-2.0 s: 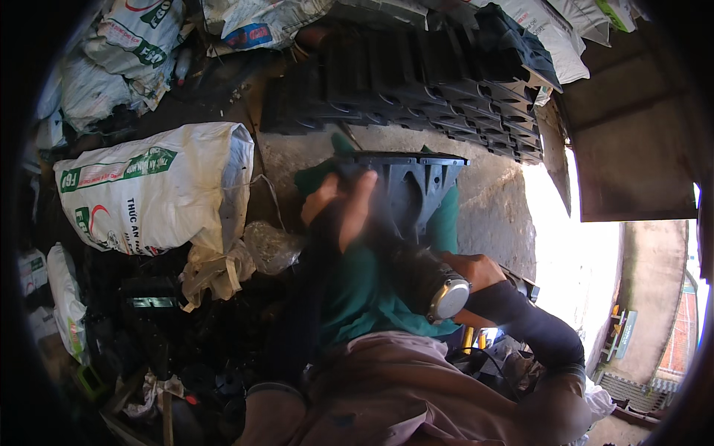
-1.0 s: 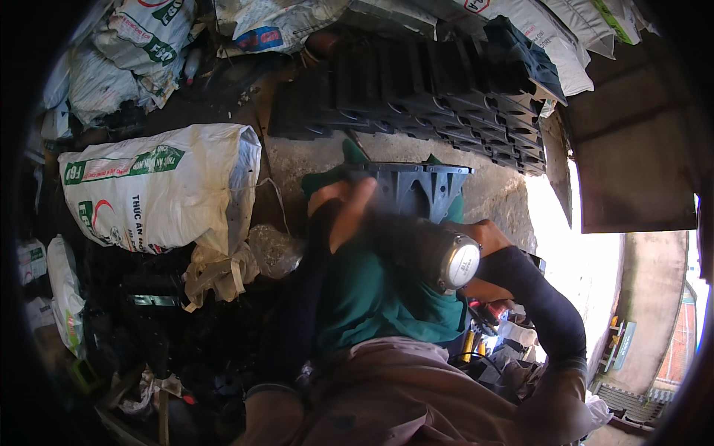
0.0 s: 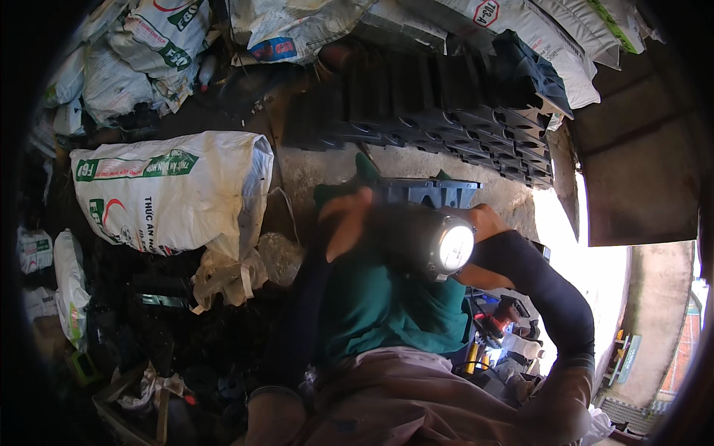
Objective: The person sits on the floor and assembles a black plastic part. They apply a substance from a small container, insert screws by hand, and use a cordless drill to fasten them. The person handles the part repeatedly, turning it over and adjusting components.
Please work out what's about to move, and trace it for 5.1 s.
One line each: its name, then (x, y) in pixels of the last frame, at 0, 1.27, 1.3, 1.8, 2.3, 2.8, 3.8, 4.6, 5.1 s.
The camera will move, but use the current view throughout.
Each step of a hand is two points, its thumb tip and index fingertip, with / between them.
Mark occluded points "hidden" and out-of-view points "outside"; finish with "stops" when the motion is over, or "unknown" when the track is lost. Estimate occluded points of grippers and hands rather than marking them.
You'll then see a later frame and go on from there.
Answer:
black plastic horn-shaped part: (422, 195) (428, 218) (428, 218) (425, 222) (421, 231) (417, 230) (421, 216) stops
cordless drill: (430, 240) (416, 335) (423, 333) stops
left hand: (363, 190)/(367, 212) (321, 242)/(319, 245) (309, 253)/(306, 255) (235, 275)/(231, 278) (246, 274)/(242, 277) (242, 275)/(238, 278) (210, 299)/(208, 296) (404, 303)/(402, 280) (367, 278)/(406, 283)
right hand: (444, 266)/(431, 236) (432, 356)/(427, 324) (437, 352)/(430, 324) (455, 263)/(451, 243) (442, 245)/(443, 232) (437, 238)/(439, 229) (409, 258)/(405, 245) (400, 256)/(372, 276) (389, 312)/(378, 304)

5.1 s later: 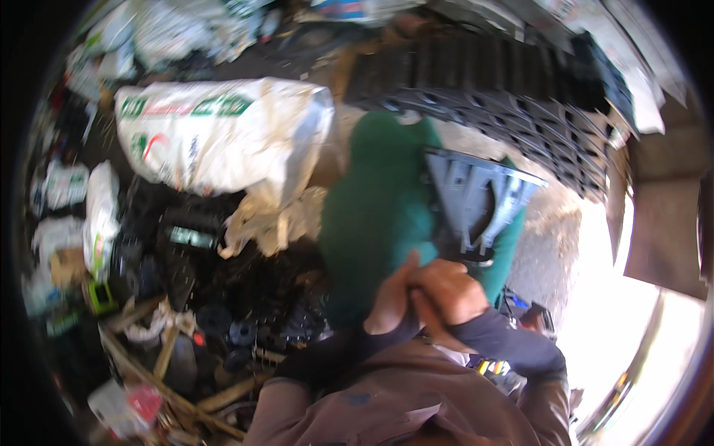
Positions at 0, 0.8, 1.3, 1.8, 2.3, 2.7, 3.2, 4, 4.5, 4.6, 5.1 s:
handful of silver screws: hidden hidden (446, 194) (442, 191) (445, 189) (440, 215) (439, 209) (438, 199) (442, 199) (441, 200) (446, 205)
left hand: (410, 249)/(449, 262) (492, 204)/(510, 221) (453, 168)/(465, 182) (445, 161)/(460, 178) (449, 162)/(465, 177) (452, 190)/(469, 193) (460, 202)/(468, 203) (454, 175)/(461, 179) (460, 173)/(462, 180) (460, 172)/(461, 181) (481, 188)/(469, 223)
right hand: (426, 289)/(416, 278) (497, 253)/(505, 242) (532, 221)/(530, 207) (518, 211)/(522, 204) (515, 215)/(525, 202) (484, 233)/(492, 222) (471, 239)/(481, 231) (501, 229)/(504, 222) (497, 226)/(502, 221) (497, 224)/(505, 221) (502, 221)/(501, 212)

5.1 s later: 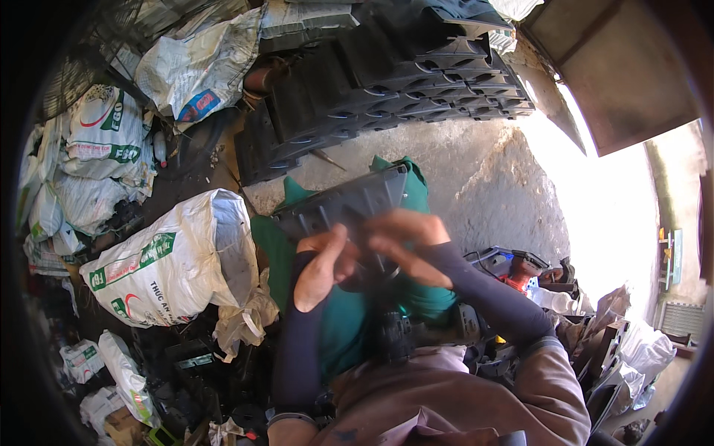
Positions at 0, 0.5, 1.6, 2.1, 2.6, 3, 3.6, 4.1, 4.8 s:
handful of silver screws: (323, 253) (327, 257) hidden hidden (269, 284) (303, 270) hidden hidden hidden
left hand: (337, 223)/(354, 255) (326, 224)/(349, 242) (338, 224)/(338, 248) (363, 264)/(359, 280) (259, 274)/(261, 263) (294, 255)/(299, 244) (318, 240)/(333, 243) (308, 241)/(318, 237) (319, 237)/(324, 234)
right hand: (380, 236)/(376, 227) (397, 251)/(393, 245) (396, 252)/(396, 239) (381, 272)/(374, 270) (383, 240)/(375, 234) (378, 232)/(368, 226) (352, 259)/(344, 244) (362, 248)/(363, 243) (356, 243)/(361, 234)

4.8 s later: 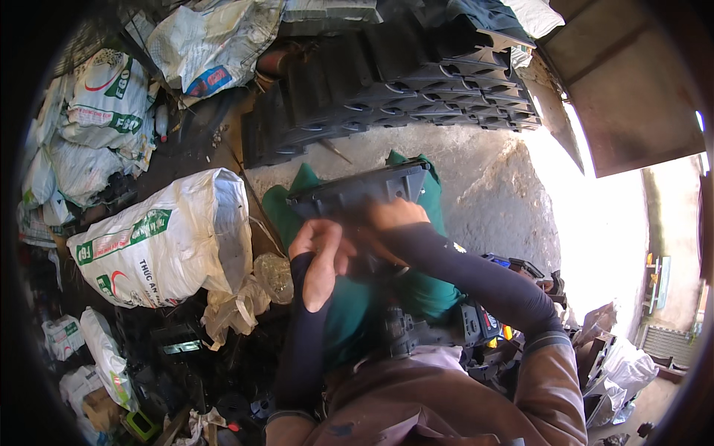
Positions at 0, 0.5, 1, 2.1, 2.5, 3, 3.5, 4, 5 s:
handful of silver screws: hidden hidden (327, 241) (324, 238) (323, 236) (316, 256) (310, 273) hidden hidden
left hand: (336, 226)/(339, 224) (368, 254)/(362, 229) (332, 240)/(345, 226) (340, 238)/(343, 225) (340, 236)/(342, 222) (350, 260)/(360, 241) (306, 253)/(312, 245) (337, 240)/(342, 244) (342, 249)/(343, 247)
right hand: (370, 236)/(375, 226) (380, 271)/(374, 270) (391, 251)/(387, 249) (386, 257)/(384, 250) (376, 251)/(376, 241) (382, 252)/(375, 243) (424, 196)/(417, 188) (406, 204)/(406, 198) (413, 219)/(406, 204)

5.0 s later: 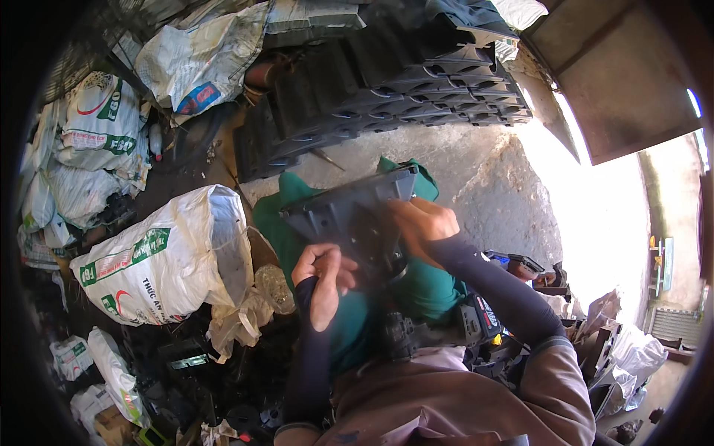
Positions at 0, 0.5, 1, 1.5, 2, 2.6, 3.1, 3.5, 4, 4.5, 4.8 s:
black plastic horn-shaped part: (359, 219) (359, 219) (359, 219) (359, 219) (359, 219) (343, 218) (348, 218) stops
handful of silver screws: hidden hidden (314, 383) (300, 368) hidden hidden hidden hidden hidden hidden hidden
left hand: (335, 252)/(337, 251) (359, 265)/(348, 239) (331, 395)/(337, 377) (287, 361)/(316, 360) (300, 247)/(292, 237) (332, 217)/(296, 204) (329, 216)/(293, 202) (329, 217)/(298, 205) (292, 251)/(286, 240) (352, 308)/(347, 281) (334, 275)/(338, 264)
right hand: (404, 218)/(396, 204) (374, 259)/(366, 247) (351, 234)/(349, 225) (330, 235)/(321, 221) (339, 228)/(326, 215) (358, 198)/(354, 177) (356, 207)/(353, 181) (357, 206)/(354, 180) (363, 246)/(358, 224) (369, 311)/(358, 311) (371, 277)/(367, 273)

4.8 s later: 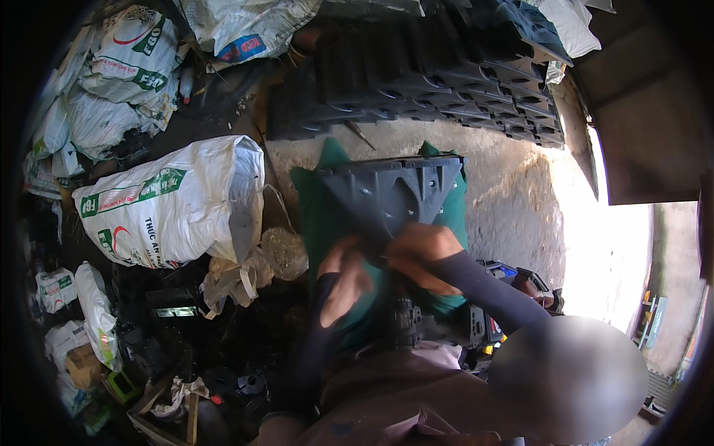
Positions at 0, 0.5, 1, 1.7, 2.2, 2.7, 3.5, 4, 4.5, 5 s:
black plastic horn-shaped part: (393, 201) (393, 201) (393, 201) (393, 201) (393, 201) (393, 201) (390, 196) (385, 190) (379, 184) (371, 179)
left hand: (356, 252)/(360, 242) (369, 254)/(374, 255) (363, 256)/(368, 261) (326, 270)/(342, 230) (341, 275)/(354, 240) (336, 243)/(338, 223) (362, 241)/(363, 217) (303, 245)/(293, 241) (296, 267)/(289, 267) (305, 262)/(296, 264)
right hand: (396, 261)/(393, 255) (373, 256)/(371, 248) (376, 249)/(382, 246) (374, 275)/(368, 264) (367, 282)/(353, 264) (375, 239)/(372, 231) (363, 238)/(361, 231) (369, 222)/(368, 212) (372, 224)/(375, 218) (371, 223)/(372, 218)

